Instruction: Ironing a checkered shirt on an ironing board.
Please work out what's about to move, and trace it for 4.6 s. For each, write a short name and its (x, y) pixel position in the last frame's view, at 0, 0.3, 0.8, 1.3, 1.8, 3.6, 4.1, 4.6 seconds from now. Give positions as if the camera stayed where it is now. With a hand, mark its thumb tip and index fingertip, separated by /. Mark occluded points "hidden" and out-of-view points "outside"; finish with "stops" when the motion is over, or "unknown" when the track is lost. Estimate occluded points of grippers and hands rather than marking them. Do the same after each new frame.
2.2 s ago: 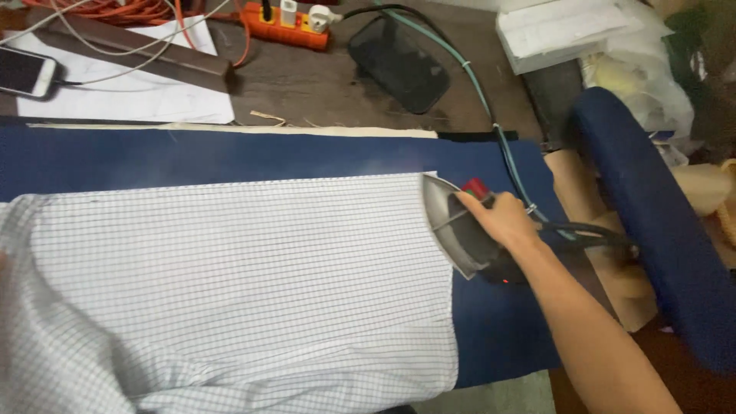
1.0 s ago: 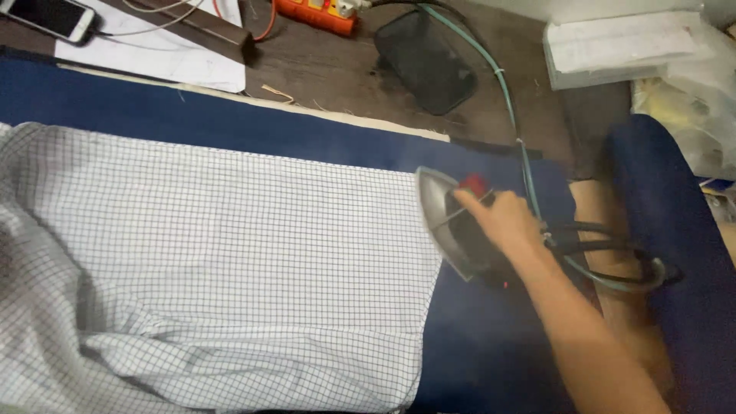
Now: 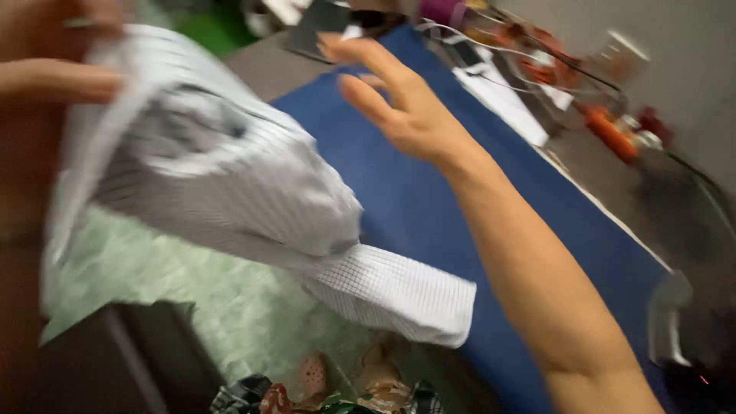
white checkered shirt: (236, 190) (209, 228) (242, 255) (312, 205) (332, 197) (160, 173) (266, 282) (328, 225)
left hand: (116, 98)/(115, 47) (35, 177)/(74, 134) (187, 174)/(169, 214) (256, 127)/(280, 165) (297, 105)/(312, 146) unknown
right hand: (349, 91)/(330, 56) (174, 142)/(225, 152) (231, 113)/(243, 123) (343, 282)/(341, 277) (357, 267)/(365, 253) (309, 258)/(307, 254) (521, 332)/(515, 333) (628, 304)/(631, 302)

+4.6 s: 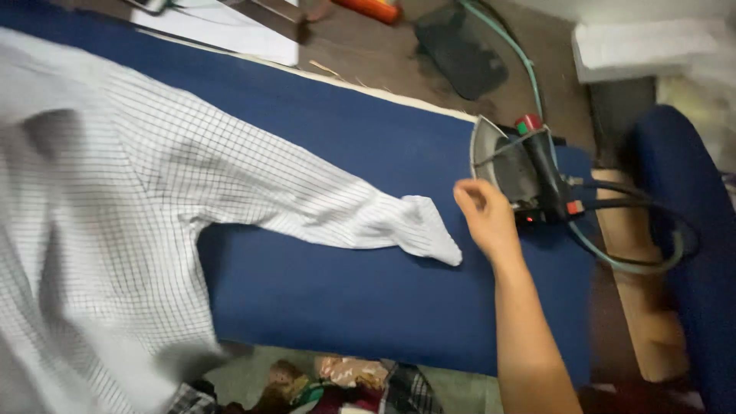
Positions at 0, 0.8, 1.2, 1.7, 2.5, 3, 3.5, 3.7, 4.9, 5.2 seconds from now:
white checkered shirt: (81, 374) (148, 219) (121, 197) (128, 193) (132, 188) (138, 192) (132, 196) (123, 194) (128, 213) (119, 213)
black and silver steam iron: (520, 173) (520, 173) (513, 177) (491, 179) (417, 220) (410, 159) (411, 214) (432, 235) (474, 103) (474, 103)
right hand: (452, 196)/(454, 190) (454, 187)/(451, 187) (523, 145)/(529, 167) (483, 143)/(502, 175) (380, 207)/(409, 215) (376, 143)/(404, 156) (379, 221)/(405, 228) (410, 245)/(439, 239) (434, 135)/(438, 138) (384, 185)/(390, 193)

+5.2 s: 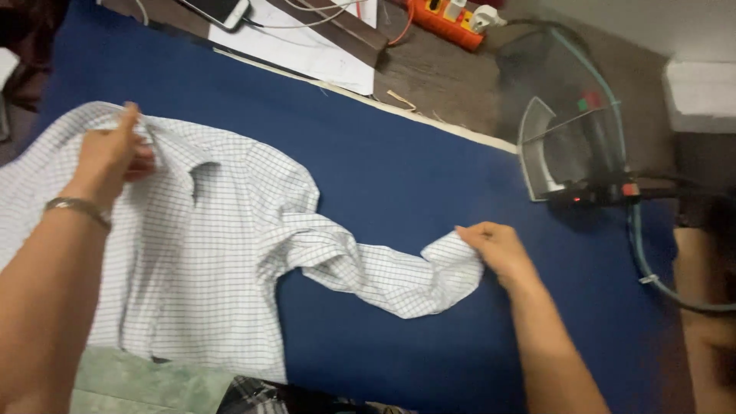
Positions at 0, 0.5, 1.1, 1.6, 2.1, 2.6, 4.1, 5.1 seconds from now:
white checkered shirt: (195, 247) (193, 241) (197, 241) (201, 239) (212, 225) (205, 242) (214, 240) (202, 244)
left hand: (136, 108)/(145, 143) (110, 126)/(105, 132) (111, 129)/(135, 132) (112, 144)/(99, 148) (275, 284)/(303, 273) (248, 159)/(245, 145) (236, 154)/(223, 142) (235, 162)/(225, 132)
right hand: (461, 231)/(465, 238) (583, 312)/(580, 312) (621, 309)/(635, 320) (580, 288)/(578, 293) (587, 296)/(594, 289) (509, 264)/(516, 255) (524, 257)/(527, 245) (440, 249)/(456, 218)

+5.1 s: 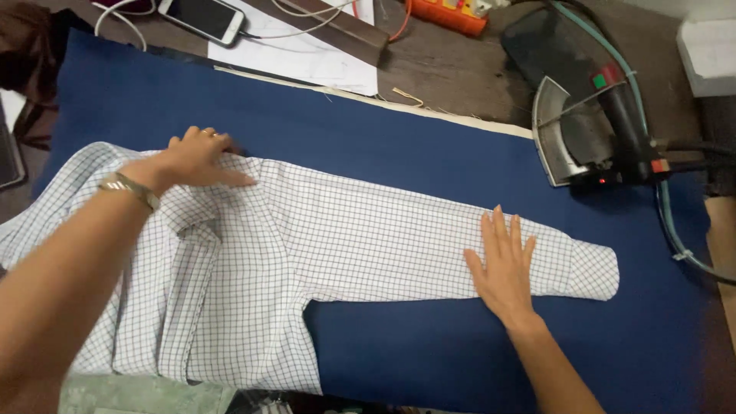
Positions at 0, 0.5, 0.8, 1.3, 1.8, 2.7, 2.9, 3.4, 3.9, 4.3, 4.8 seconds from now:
black and silver steam iron: (590, 132) (590, 132) (590, 132) (591, 136) (588, 136) (418, 234) (354, 210) (363, 250) (464, 255) (454, 248) (572, 138)
left hand: (252, 183)/(237, 153) (261, 166)/(266, 152) (349, 232)/(344, 190) (343, 222)/(329, 177) (389, 237)/(395, 199) (252, 164)/(234, 158) (251, 161)/(234, 158) (240, 159)/(227, 160) (237, 162)/(217, 166) (232, 157)/(220, 165) (188, 171)/(185, 174)
right hand: (468, 251)/(481, 217) (435, 251)/(454, 216) (405, 249)/(416, 213) (615, 122)/(646, 109) (589, 89)/(606, 127) (381, 222)/(423, 244) (309, 195)/(357, 214) (321, 263)/(365, 254) (436, 257)/(476, 265) (428, 249)/(461, 243) (572, 96)/(593, 128)

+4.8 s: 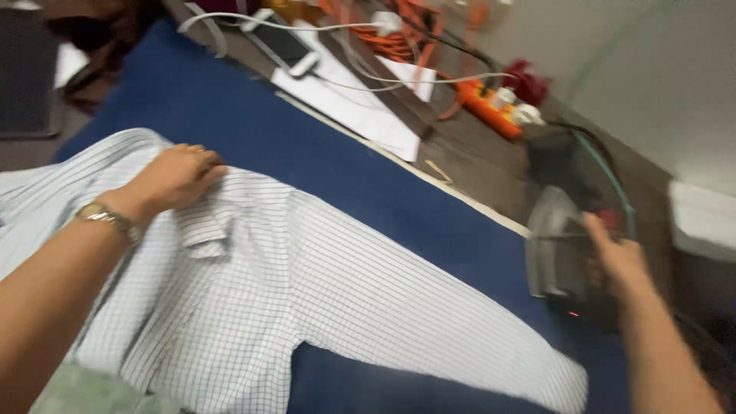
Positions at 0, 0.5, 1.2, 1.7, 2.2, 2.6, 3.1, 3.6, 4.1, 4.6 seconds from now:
white checkered shirt: (219, 287) (222, 276) (198, 259) (169, 173) (306, 192) (277, 207) (282, 219) stops
black and silver steam iron: (575, 253) (585, 248) (606, 257) (606, 257) (606, 257) (606, 257) (606, 257) (597, 257) (590, 272) (510, 403)
left hand: (223, 171)/(217, 171) (197, 175)/(209, 165) unknown
right hand: (582, 216)/(593, 249) (608, 237)/(618, 242) (579, 353)/(577, 345) (603, 280)/(610, 269) outside outside (477, 355)/(486, 338) (620, 248)/(644, 242) (593, 226)/(599, 261) (490, 392)/(516, 400)

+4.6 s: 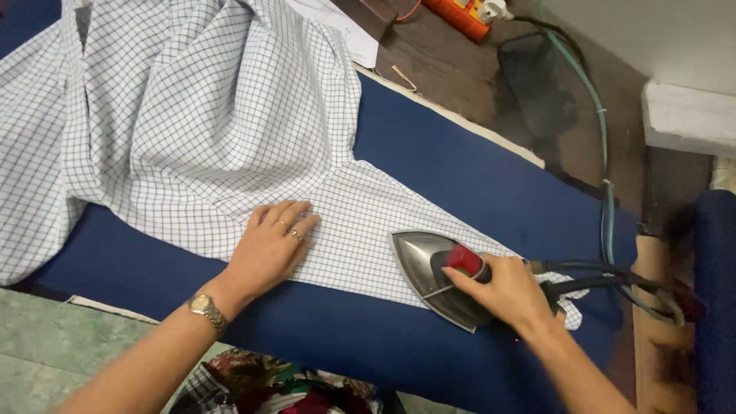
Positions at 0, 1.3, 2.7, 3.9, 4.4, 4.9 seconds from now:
white checkered shirt: (230, 144) (230, 144) (230, 144) (211, 151) (248, 347) (177, 198)
black and silver steam iron: (466, 282) (336, 234) (551, 155) (558, 156) stops
left hand: (304, 243)/(315, 218) (205, 206)/(202, 192) unknown
right hand: (446, 274)/(473, 282) (287, 258)/(341, 245) (562, 109)/(561, 139) (554, 244)/(562, 240) (440, 236)/(442, 234) (643, 316)/(644, 320)

